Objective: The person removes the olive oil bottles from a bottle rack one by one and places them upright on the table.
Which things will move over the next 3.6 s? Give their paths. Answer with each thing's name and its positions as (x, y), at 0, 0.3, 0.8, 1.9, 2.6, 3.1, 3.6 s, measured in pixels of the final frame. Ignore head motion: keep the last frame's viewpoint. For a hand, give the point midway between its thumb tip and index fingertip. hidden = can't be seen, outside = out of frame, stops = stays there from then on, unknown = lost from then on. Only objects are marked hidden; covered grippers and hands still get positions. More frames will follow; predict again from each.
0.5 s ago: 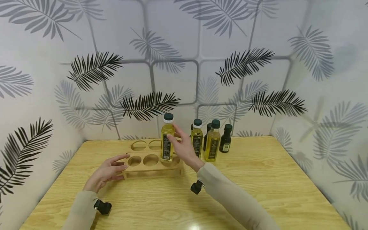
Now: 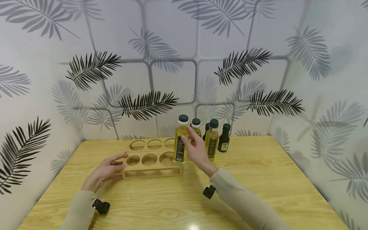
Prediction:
olive oil bottle with green cap: (181, 141) (190, 141) (201, 144) (220, 144) (230, 142) stops
right hand: (185, 129) (193, 130) (204, 132) (223, 134) (232, 132) stops

